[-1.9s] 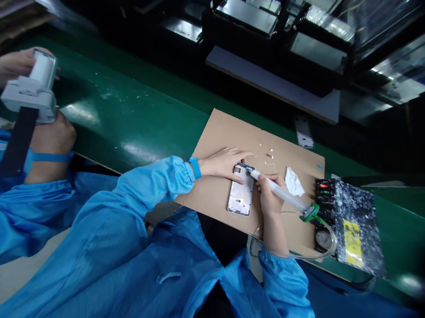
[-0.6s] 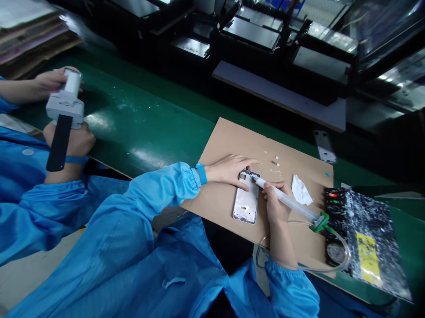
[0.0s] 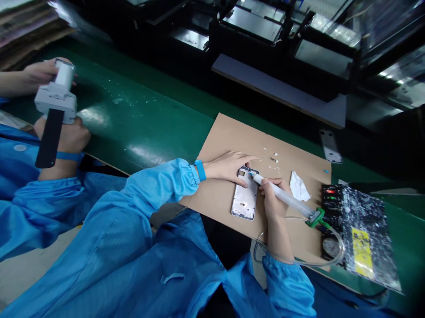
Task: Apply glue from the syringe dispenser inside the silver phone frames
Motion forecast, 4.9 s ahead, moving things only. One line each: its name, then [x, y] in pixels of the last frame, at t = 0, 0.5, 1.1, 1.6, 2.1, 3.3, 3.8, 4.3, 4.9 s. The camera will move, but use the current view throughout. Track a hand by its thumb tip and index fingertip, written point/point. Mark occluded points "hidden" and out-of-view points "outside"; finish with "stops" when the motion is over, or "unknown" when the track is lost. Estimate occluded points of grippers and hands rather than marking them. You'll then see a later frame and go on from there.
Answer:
silver phone frame: [246, 193] [242, 192] [238, 193] [238, 192] [240, 197] [277, 99] stops
left hand: [246, 186]/[259, 162] [246, 186]/[260, 161] [246, 187]/[261, 162] [247, 186]/[262, 160] [246, 186]/[261, 160] [186, 96]/[175, 95] [148, 85]/[156, 91] [153, 88]/[140, 86] [154, 88]/[140, 85]
right hand: [262, 178]/[264, 183] [262, 177]/[264, 183] [261, 176]/[263, 182] [260, 176]/[263, 181] [266, 177]/[267, 182] [279, 181]/[278, 181] [278, 180]/[279, 183] stops

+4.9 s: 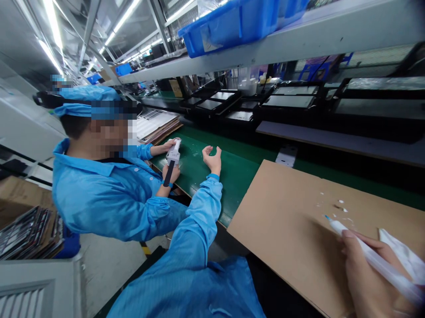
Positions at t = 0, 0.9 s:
glue syringe with green cap: [379, 262] outside
left hand: [218, 148]/[211, 147] [260, 172]/[257, 168]
right hand: [346, 230]/[352, 239] outside

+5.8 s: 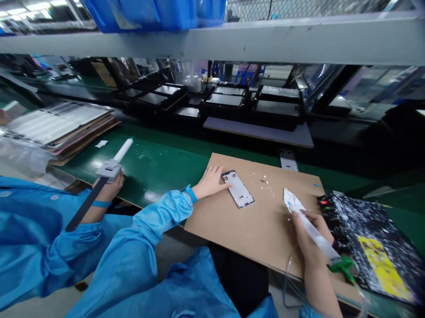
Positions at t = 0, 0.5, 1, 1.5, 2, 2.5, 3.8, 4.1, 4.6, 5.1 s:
glue syringe with green cap: [319, 239] [313, 240] [275, 208] [269, 207] [268, 206] [268, 207] [271, 208] stops
silver phone frame: [238, 189] [240, 207] stops
left hand: [229, 183]/[225, 170] [242, 195]/[243, 185] [244, 200]/[239, 190] stops
right hand: [293, 212]/[301, 213] [286, 208]/[294, 211] [252, 193]/[255, 196] [247, 193]/[250, 195] [246, 193]/[250, 195] [247, 193]/[250, 194] [248, 193]/[252, 195] stops

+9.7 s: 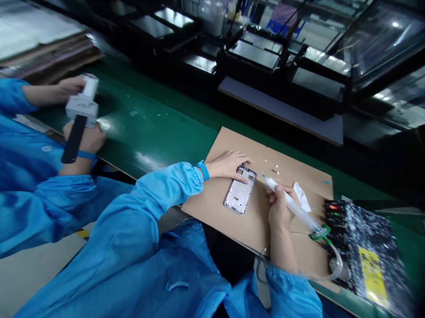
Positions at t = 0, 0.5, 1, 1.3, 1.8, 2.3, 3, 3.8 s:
glue syringe with green cap: [296, 208] [299, 211] [334, 247] [308, 235] [308, 236] [308, 238] [301, 235] [305, 234]
silver phone frame: [240, 190] [221, 113] [235, 115] stops
left hand: [247, 182]/[250, 166] [216, 125]/[214, 123] [230, 144]/[228, 141] stops
right hand: [277, 184]/[276, 190] [281, 184]/[278, 187] [320, 215]/[317, 215] [298, 212]/[302, 209] [299, 212]/[300, 211] [298, 213]/[300, 212] [294, 214]/[295, 214] [295, 216]/[297, 213]

